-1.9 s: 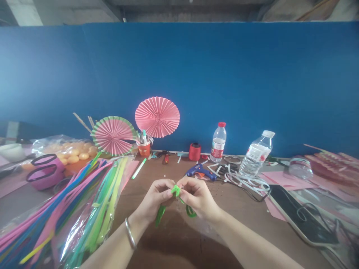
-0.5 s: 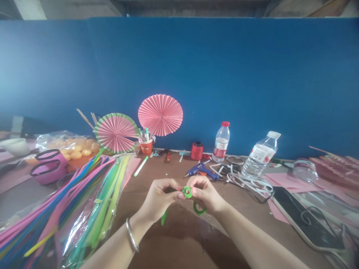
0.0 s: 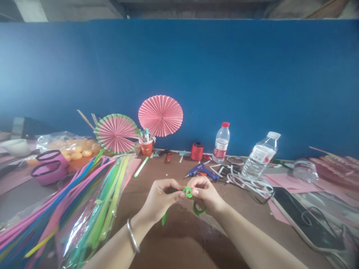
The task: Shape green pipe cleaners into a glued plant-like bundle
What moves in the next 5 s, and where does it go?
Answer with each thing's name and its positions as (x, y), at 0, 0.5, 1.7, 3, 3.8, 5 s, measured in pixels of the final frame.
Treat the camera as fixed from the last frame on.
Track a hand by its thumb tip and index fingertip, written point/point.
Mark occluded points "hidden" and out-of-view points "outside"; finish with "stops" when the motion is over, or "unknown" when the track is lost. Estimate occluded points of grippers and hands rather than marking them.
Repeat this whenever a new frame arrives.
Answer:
green pipe cleaner bundle: (186, 194) (186, 190) (184, 185) (179, 183) (176, 178) (174, 176)
left hand: (188, 195)/(183, 194) (187, 194)/(181, 194) (183, 186)/(180, 189) (179, 182)/(178, 184) (175, 176)/(174, 179) (174, 175)/(173, 180)
right hand: (192, 192)/(190, 192) (190, 187)/(189, 188) (190, 188)/(188, 184) (183, 185)/(181, 182) (186, 182)/(184, 179) (180, 186)/(178, 180)

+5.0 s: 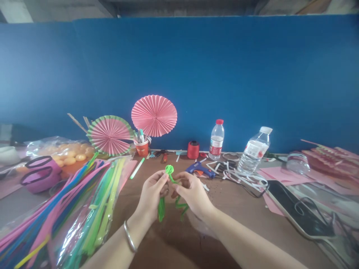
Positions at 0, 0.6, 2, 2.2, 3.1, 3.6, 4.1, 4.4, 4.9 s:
green pipe cleaner bundle: (169, 176) (171, 178) (178, 189) (178, 187) (170, 180) (170, 179) (167, 175) (170, 178) (181, 191)
left hand: (169, 175)/(168, 181) (171, 177)/(170, 179) (185, 194)/(185, 193) (184, 191)/(184, 190) (172, 175)/(171, 183) (171, 175)/(171, 180) (168, 176)/(165, 173) (172, 180)/(172, 178) (180, 190)/(180, 190)
right hand: (175, 185)/(173, 180) (177, 193)/(170, 195) (179, 180)/(184, 185) (180, 178)/(185, 184) (179, 179)/(178, 184) (175, 184)/(178, 194) (181, 185)/(177, 179) (182, 182)/(175, 182) (183, 178)/(182, 177)

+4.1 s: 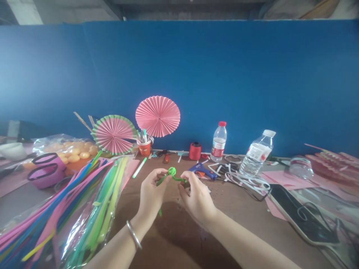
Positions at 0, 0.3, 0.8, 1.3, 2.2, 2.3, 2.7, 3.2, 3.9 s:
green pipe cleaner bundle: (169, 175) (173, 178) (183, 191) (181, 186) (172, 183) (172, 183) (170, 181) (167, 183) (178, 186)
left hand: (171, 176)/(168, 173) (174, 180)/(174, 178) (182, 190)/(182, 190) (179, 184)/(176, 186) (171, 174)/(172, 182) (171, 174)/(171, 182) (171, 172)/(173, 177) (166, 172)/(166, 176) (179, 180)/(175, 186)
right hand: (183, 186)/(179, 179) (185, 182)/(178, 182) (186, 178)/(185, 178) (181, 178)/(182, 180) (179, 184)/(175, 186) (179, 185)/(175, 186) (175, 189)/(171, 180) (174, 197)/(168, 200) (187, 172)/(184, 172)

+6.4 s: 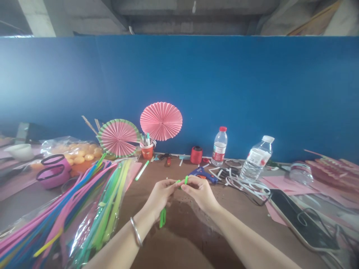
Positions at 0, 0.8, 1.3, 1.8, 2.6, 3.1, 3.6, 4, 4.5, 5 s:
green pipe cleaner bundle: (177, 185) (182, 194) (178, 188) (172, 192) (171, 200) (172, 202) (174, 201) (172, 201) (170, 197) (168, 194)
blue hot glue gun: (202, 173) (202, 173) (202, 173) (202, 173) (202, 173) (202, 173) (202, 173) (202, 173) (198, 171) (204, 165)
left hand: (180, 182)/(180, 188) (185, 190)/(186, 193) (181, 183)/(181, 187) (177, 179)/(179, 177) (182, 183)/(183, 186) (183, 184)/(183, 185) (184, 186)/(184, 185) (180, 183)/(177, 181) (176, 181)/(174, 178) (173, 178)/(171, 176)
right hand: (182, 185)/(178, 186) (186, 182)/(188, 178) (184, 181)/(183, 180) (184, 186)/(180, 185) (186, 186)/(182, 187) (184, 187)/(184, 180) (184, 188)/(187, 179) (203, 171)/(200, 170) (207, 178)/(207, 178) (209, 180)/(207, 175)

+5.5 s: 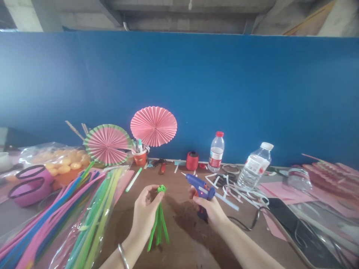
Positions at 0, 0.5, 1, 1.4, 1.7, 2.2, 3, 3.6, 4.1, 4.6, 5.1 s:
blue hot glue gun: (201, 188) (191, 207) stops
right hand: (194, 197)/(193, 196) (183, 217)/(182, 217) (183, 215)/(183, 218) (184, 212)/(185, 219) (184, 212)/(186, 219) (184, 213)/(187, 220) (184, 215)/(190, 223) (184, 213)/(191, 221) (184, 213)/(192, 222) (185, 214)/(191, 222) (186, 215)/(187, 208)

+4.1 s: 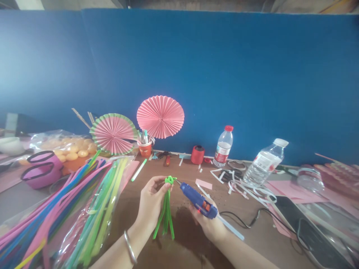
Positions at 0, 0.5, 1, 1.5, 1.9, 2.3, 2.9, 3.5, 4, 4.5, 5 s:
blue hot glue gun: (199, 201) (199, 201) (200, 201) (199, 186) (202, 182) (205, 179) stops
right hand: (190, 205)/(198, 213) (191, 205)/(197, 213) (191, 206)/(192, 200) (195, 189)/(194, 193) (212, 189)/(197, 182) (227, 182)/(200, 180) (226, 179)/(199, 184) (226, 180)/(199, 184) (225, 179)/(199, 182) (226, 178)/(201, 180) (224, 178)/(201, 180)

